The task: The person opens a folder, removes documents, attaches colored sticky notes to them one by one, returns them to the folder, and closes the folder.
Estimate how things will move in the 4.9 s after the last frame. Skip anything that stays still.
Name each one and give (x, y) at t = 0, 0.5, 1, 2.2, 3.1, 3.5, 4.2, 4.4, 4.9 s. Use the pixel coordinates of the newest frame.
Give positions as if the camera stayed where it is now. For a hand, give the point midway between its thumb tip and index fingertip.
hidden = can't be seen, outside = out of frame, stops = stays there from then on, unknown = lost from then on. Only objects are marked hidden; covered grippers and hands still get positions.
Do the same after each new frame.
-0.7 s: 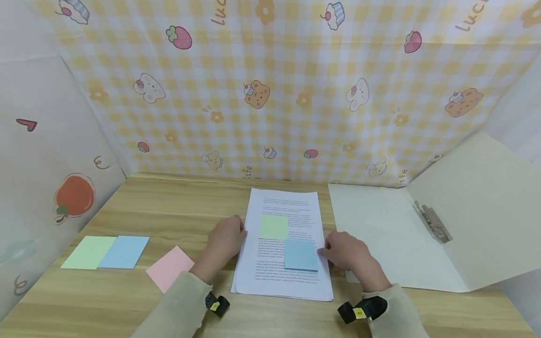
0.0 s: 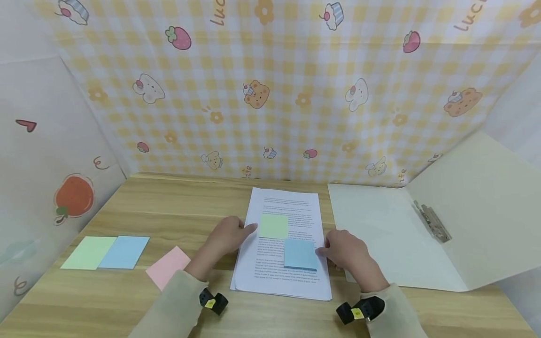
stack of printed documents with sticky notes: (282, 241) (282, 241) (284, 241) (283, 240) (283, 241) (283, 240) (267, 222) (264, 216) (270, 212)
cream folder with metal clip: (430, 224) (430, 224) (430, 224) (430, 224) (431, 224) (429, 224) (416, 229) (409, 231) (389, 233)
left hand: (247, 230) (247, 227) (245, 222) (244, 223) (244, 222) (244, 222) (227, 207) (223, 203) (227, 200)
right hand: (320, 257) (320, 257) (321, 256) (344, 234) (398, 257) (395, 258) (375, 263) (367, 265) (344, 268)

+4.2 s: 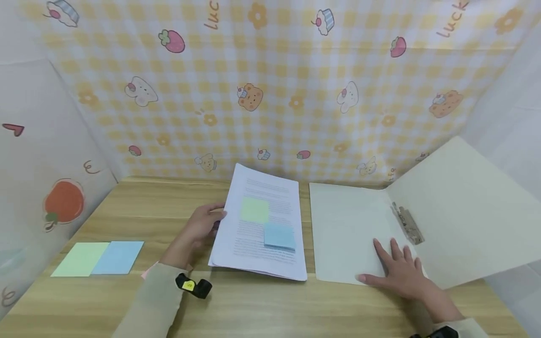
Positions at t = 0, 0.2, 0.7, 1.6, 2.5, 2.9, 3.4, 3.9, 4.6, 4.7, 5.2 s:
stack of printed documents with sticky notes: (263, 223) (260, 217) (265, 213) (281, 230) (287, 240) (288, 235) (295, 237) (286, 236) (290, 236) (293, 237) (306, 237)
cream folder with metal clip: (406, 225) (400, 227) (381, 230) (365, 231) (371, 237) (362, 238) (349, 238) (342, 238) (354, 231) (354, 231) (364, 224)
left hand: (222, 209) (218, 205) (222, 202) (239, 213) (247, 218) (246, 214) (251, 211) (246, 211) (249, 209) (251, 210) (247, 208)
right hand: (368, 259) (361, 261) (339, 266) (343, 255) (347, 263) (335, 261) (319, 263) (318, 261) (333, 238) (332, 239) (342, 236)

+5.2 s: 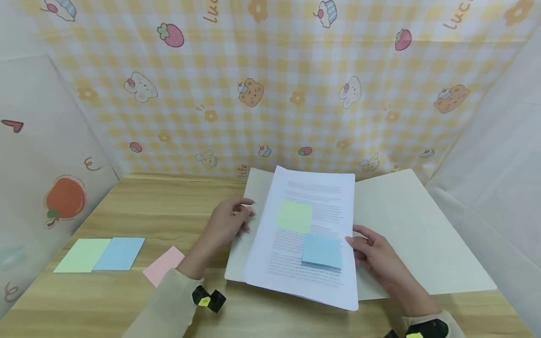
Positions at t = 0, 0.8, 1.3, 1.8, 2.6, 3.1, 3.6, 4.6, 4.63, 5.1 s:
stack of printed documents with sticky notes: (308, 235) (323, 232) (334, 235) (336, 234) (319, 232) (330, 229) (342, 232) (327, 242) stops
cream folder with metal clip: (366, 222) (258, 227) (268, 230) (277, 237) (259, 228) (271, 236) stops
left hand: (248, 206) (229, 204) (216, 202) (242, 234) (283, 272) (282, 281) (275, 280) unknown
right hand: (344, 234) (358, 228) (366, 229) (367, 231) (346, 230) (359, 227) (371, 228) (358, 231) (357, 231) (322, 250)

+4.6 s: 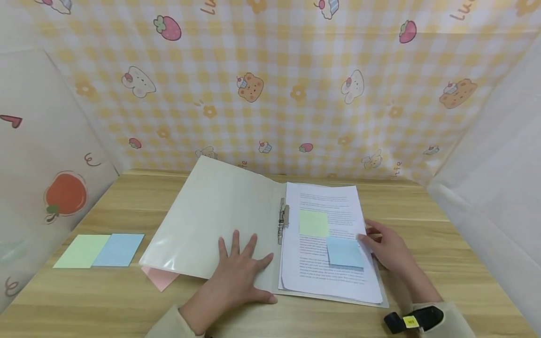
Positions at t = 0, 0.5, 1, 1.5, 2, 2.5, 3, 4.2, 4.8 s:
right hand: (358, 230) (323, 249) (317, 252) (317, 250) unknown

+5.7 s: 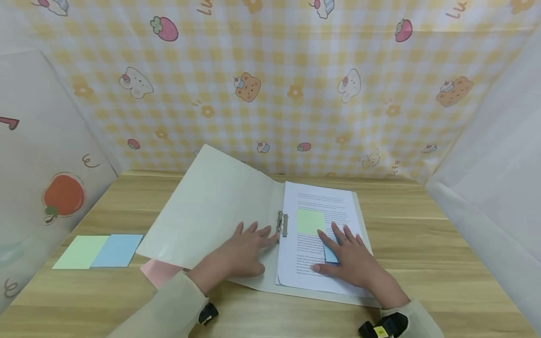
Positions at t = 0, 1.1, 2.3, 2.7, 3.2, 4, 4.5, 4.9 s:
cream folder with metal clip: (273, 232) (272, 231) (272, 232) (272, 231) (264, 230) stops
left hand: (267, 252) (272, 256) (213, 214) (172, 203) (166, 211) (169, 195) (170, 181) unknown

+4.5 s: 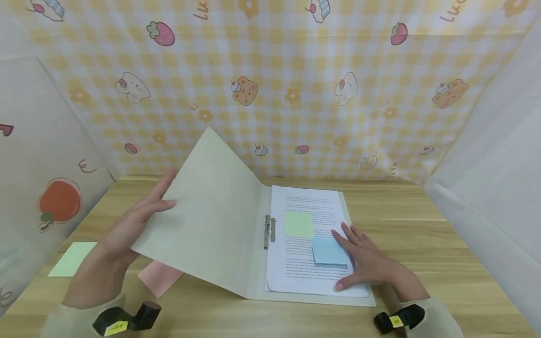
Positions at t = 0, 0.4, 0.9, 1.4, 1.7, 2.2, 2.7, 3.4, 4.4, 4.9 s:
cream folder with metal clip: (260, 233) (263, 233) (266, 234) (277, 231) (291, 220) (309, 223) (312, 229) (315, 235) (308, 242) (306, 242)
right hand: (332, 260) (332, 260) (331, 260) (331, 260) (331, 259) (332, 259) (352, 241) (340, 229) (312, 255) (310, 256)

